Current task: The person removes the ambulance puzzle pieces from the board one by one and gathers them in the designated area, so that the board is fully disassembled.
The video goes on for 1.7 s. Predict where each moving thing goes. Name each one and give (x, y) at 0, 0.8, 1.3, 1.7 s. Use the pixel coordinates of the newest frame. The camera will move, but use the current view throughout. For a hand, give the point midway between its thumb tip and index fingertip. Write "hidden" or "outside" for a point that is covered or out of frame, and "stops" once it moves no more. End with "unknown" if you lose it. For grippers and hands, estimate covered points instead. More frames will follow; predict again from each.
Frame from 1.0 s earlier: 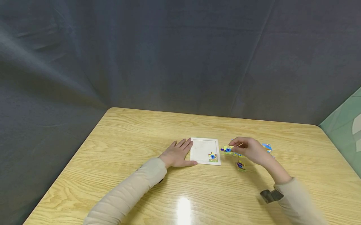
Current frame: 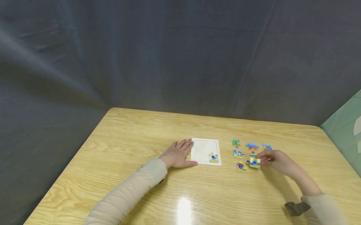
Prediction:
yellow puzzle piece with blue wheel and side tab: (254, 162) (257, 168) stops
right hand: (263, 162) (265, 166) (266, 168) (267, 169)

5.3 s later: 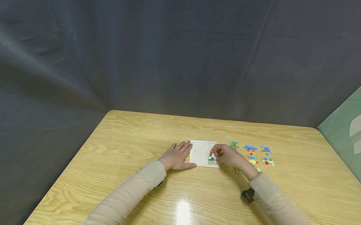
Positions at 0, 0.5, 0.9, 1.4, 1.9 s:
yellow corner puzzle piece with blue wheel: (212, 159) (215, 157) (223, 154) (237, 152) (254, 157)
right hand: (219, 158) (222, 155) (230, 151) (243, 149) (260, 153)

